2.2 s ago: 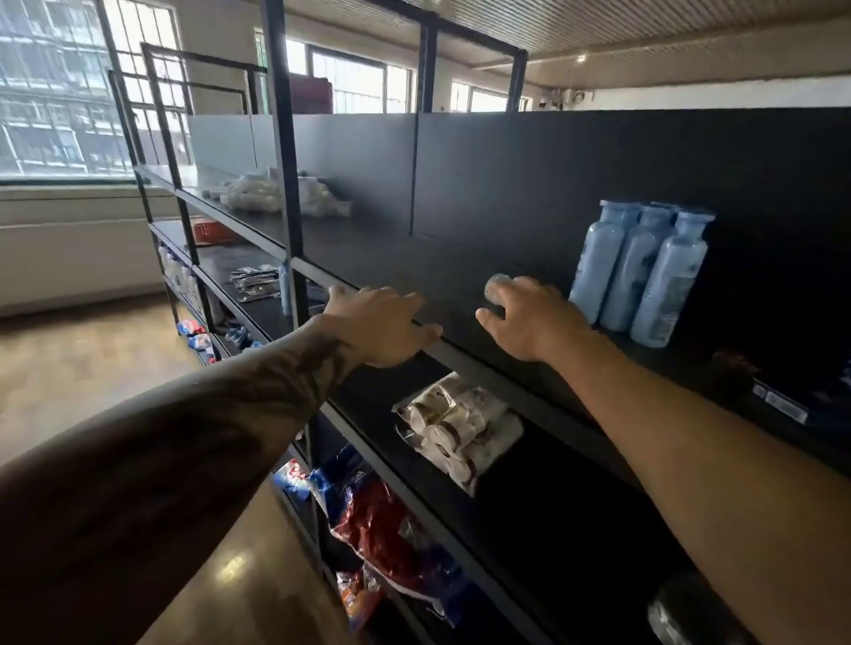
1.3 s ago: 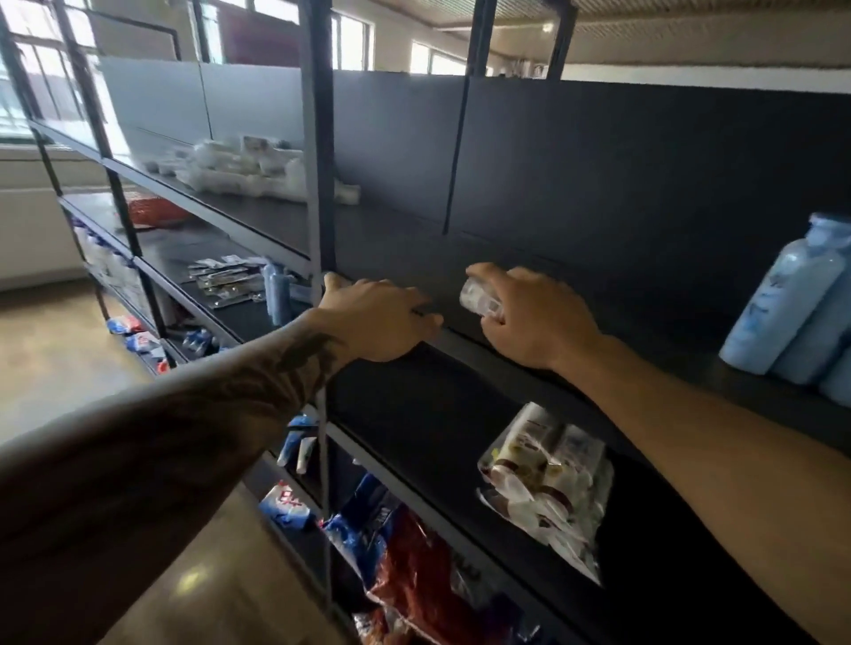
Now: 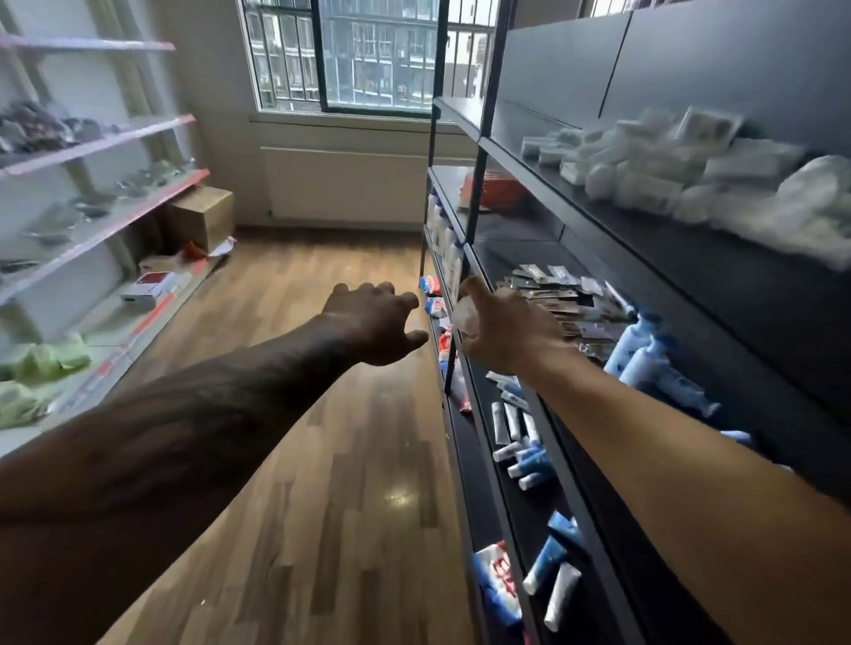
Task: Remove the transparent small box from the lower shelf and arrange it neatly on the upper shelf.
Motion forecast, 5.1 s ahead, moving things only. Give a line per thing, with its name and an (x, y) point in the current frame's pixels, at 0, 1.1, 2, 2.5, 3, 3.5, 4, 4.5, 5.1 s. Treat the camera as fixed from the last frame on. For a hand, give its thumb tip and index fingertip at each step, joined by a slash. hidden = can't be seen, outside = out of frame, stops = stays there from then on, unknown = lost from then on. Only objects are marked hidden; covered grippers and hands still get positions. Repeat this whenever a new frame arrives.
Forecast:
clear round floss pick container: (465, 315) (413, 153) (456, 100) (482, 92) (503, 85) (515, 89) (525, 101) (542, 107) (546, 110)
left hand: (430, 334)/(416, 299) (402, 163)/(394, 154) (454, 98)/(454, 111) (482, 92)/(479, 94) (494, 83)/(504, 84) (505, 99)/(515, 84) (515, 109)/(528, 99) (533, 115)/(544, 104) (538, 119)/(545, 114)
right hand: (474, 334)/(464, 290) (413, 166)/(414, 145) (450, 102)/(463, 91) (477, 97)/(489, 84) (497, 86)/(511, 74) (510, 96)/(523, 80) (516, 106)/(534, 95) (513, 112)/(538, 121) (513, 114)/(537, 125)

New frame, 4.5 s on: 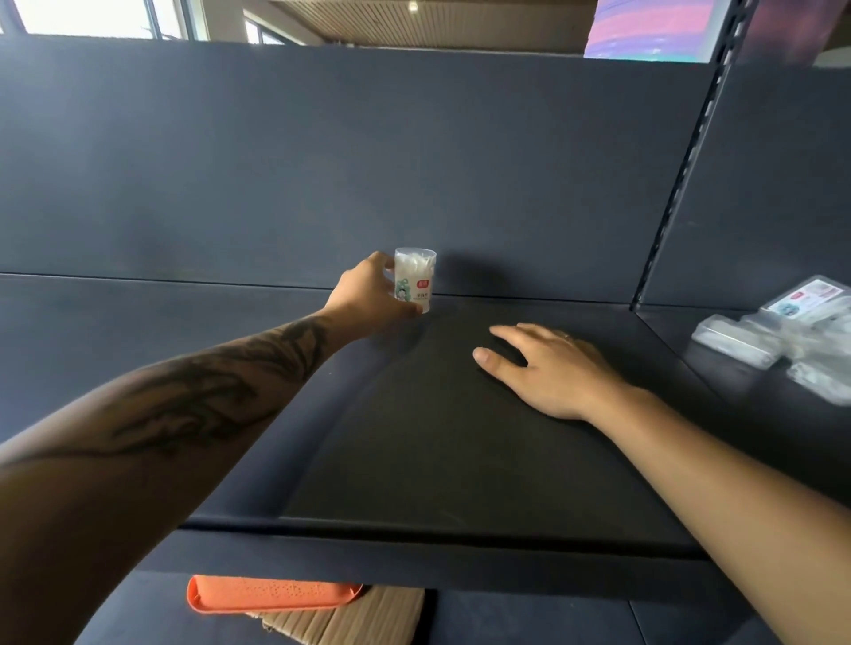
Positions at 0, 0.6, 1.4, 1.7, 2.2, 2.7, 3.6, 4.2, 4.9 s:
clear round floss pick container: (414, 279) (416, 281) (446, 281) stops
left hand: (420, 308)/(396, 269) (424, 310)/(402, 288) (452, 310)/(437, 296) (450, 317)/(434, 307) (477, 398)/(459, 366) outside/(748, 636) outside outside outside
right hand: (477, 346)/(490, 323) (477, 351)/(492, 332) (477, 356)/(493, 331) (477, 357)/(498, 329) (513, 415)/(528, 374) outside outside outside outside

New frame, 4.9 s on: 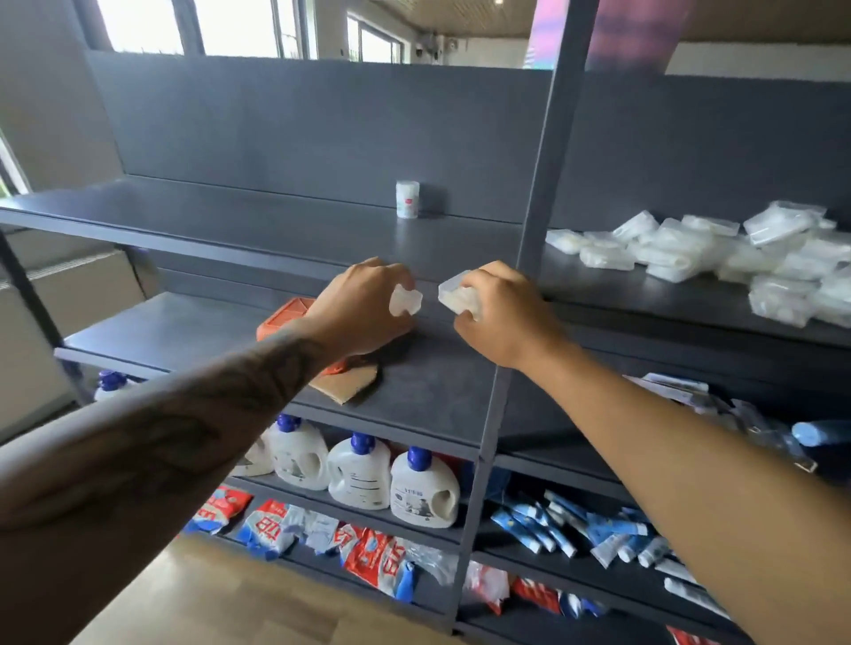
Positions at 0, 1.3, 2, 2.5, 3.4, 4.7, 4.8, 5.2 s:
small clear rectangular floss box: (404, 301) (50, 211) (135, 189) (143, 184) (148, 169) (142, 174) (146, 173) (154, 172)
small clear rectangular floss box: (459, 295) (65, 183) (130, 177) (143, 168) (124, 157) stops
left hand: (409, 317)/(411, 289) (44, 212)/(45, 200) (129, 191)/(140, 183) (135, 191)/(154, 177) (137, 167)/(148, 170) (147, 192)/(162, 175) (152, 192)/(166, 175) (162, 190)/(174, 175)
right hand: (470, 312)/(464, 287) (101, 199)/(98, 186) (171, 196)/(171, 186) (179, 190)/(186, 181) (159, 176)/(163, 162) (137, 196)/(170, 194) stops

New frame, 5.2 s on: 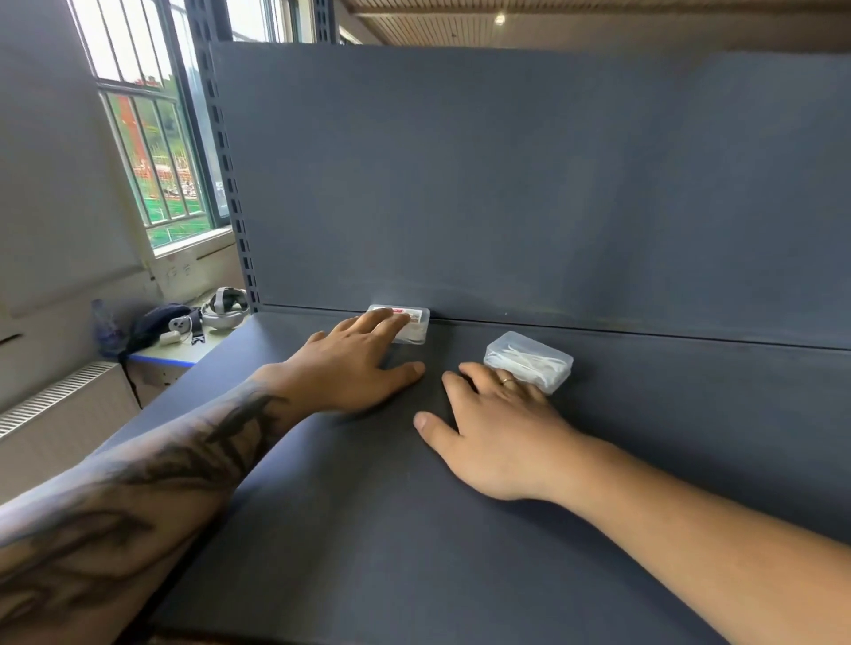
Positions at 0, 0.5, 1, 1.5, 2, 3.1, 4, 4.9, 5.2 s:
small clear rectangular floss box: (528, 362) (507, 359) (467, 376) (451, 345) (460, 367) (459, 331) stops
left hand: (425, 365)/(408, 312) (444, 373)/(449, 341) (447, 381)/(452, 353) (430, 339)/(431, 331) (452, 394)/(455, 364) (443, 427)/(432, 368) (439, 428)/(423, 374) unknown
right hand: (416, 412)/(444, 379) (502, 366)/(497, 347) (460, 357)/(457, 356) (462, 372)/(461, 306) (460, 402)/(460, 350) (433, 368)/(455, 327) (457, 371)/(479, 324) unknown

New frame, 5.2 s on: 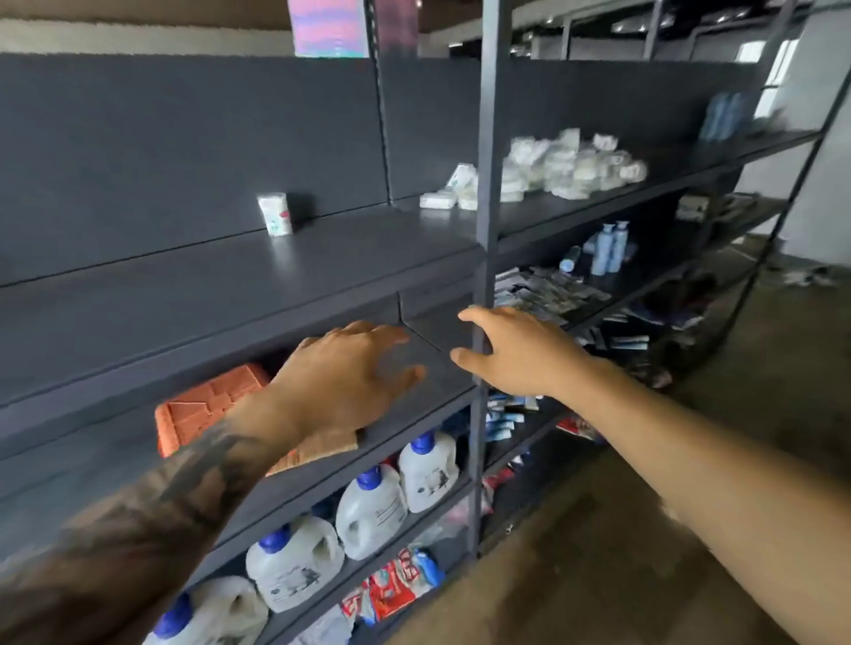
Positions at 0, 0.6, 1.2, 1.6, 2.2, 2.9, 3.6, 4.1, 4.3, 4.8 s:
small clear rectangular floss box: hidden hidden (534, 180) (522, 186) (529, 201) (526, 257) (240, 428) outside outside outside
small clear rectangular floss box: hidden (590, 178) (578, 187) (566, 187) (551, 192) (553, 239) (316, 356) (28, 343) outside outside
left hand: (427, 365)/(413, 329) (574, 235)/(563, 221) (548, 186)/(534, 164) (532, 193)/(517, 175) (549, 208)/(522, 192) (554, 263)/(516, 244) (306, 411)/(213, 405) outside outside outside
right hand: (449, 349)/(460, 309) (593, 233)/(597, 223) (568, 192)/(565, 187) (562, 191)/(559, 189) (550, 198)/(545, 191) (552, 248)/(543, 240) (303, 376)/(284, 366) (1, 365)/outside outside outside

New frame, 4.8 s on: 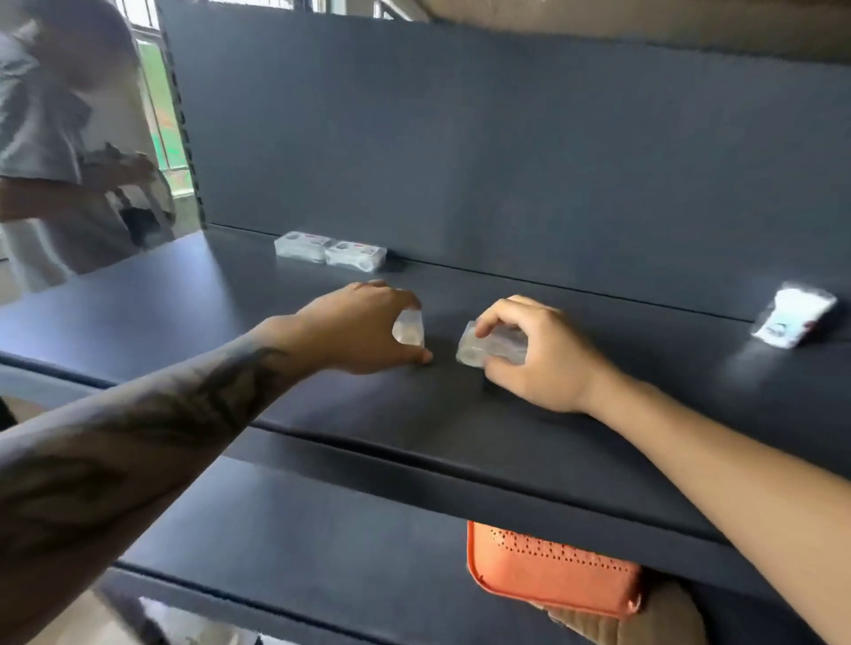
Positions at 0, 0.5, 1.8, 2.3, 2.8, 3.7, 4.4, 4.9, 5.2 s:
small clear rectangular floss box: (408, 327) (403, 312) (404, 280) (404, 292) (394, 271) (405, 261) stops
small clear rectangular floss box: (491, 346) (498, 322) (532, 318) (532, 318) (523, 325) (507, 335) (446, 322) (442, 312) (440, 329)
left hand: (434, 353)/(420, 304) (397, 341)/(425, 281) (389, 264)/(390, 282) (375, 303)/(384, 283) (373, 303)/(369, 279) (379, 308)/(378, 291) (415, 337)/(432, 312) (420, 288)/(427, 291) (414, 303)/(425, 312)
right hand: (489, 366)/(481, 345) (475, 328)/(472, 312) (406, 306)/(404, 260) (398, 304)/(404, 272) (385, 290)/(391, 265) (456, 303)/(449, 297) (443, 332)/(451, 320) (459, 304)/(459, 298) (458, 306)/(461, 317)

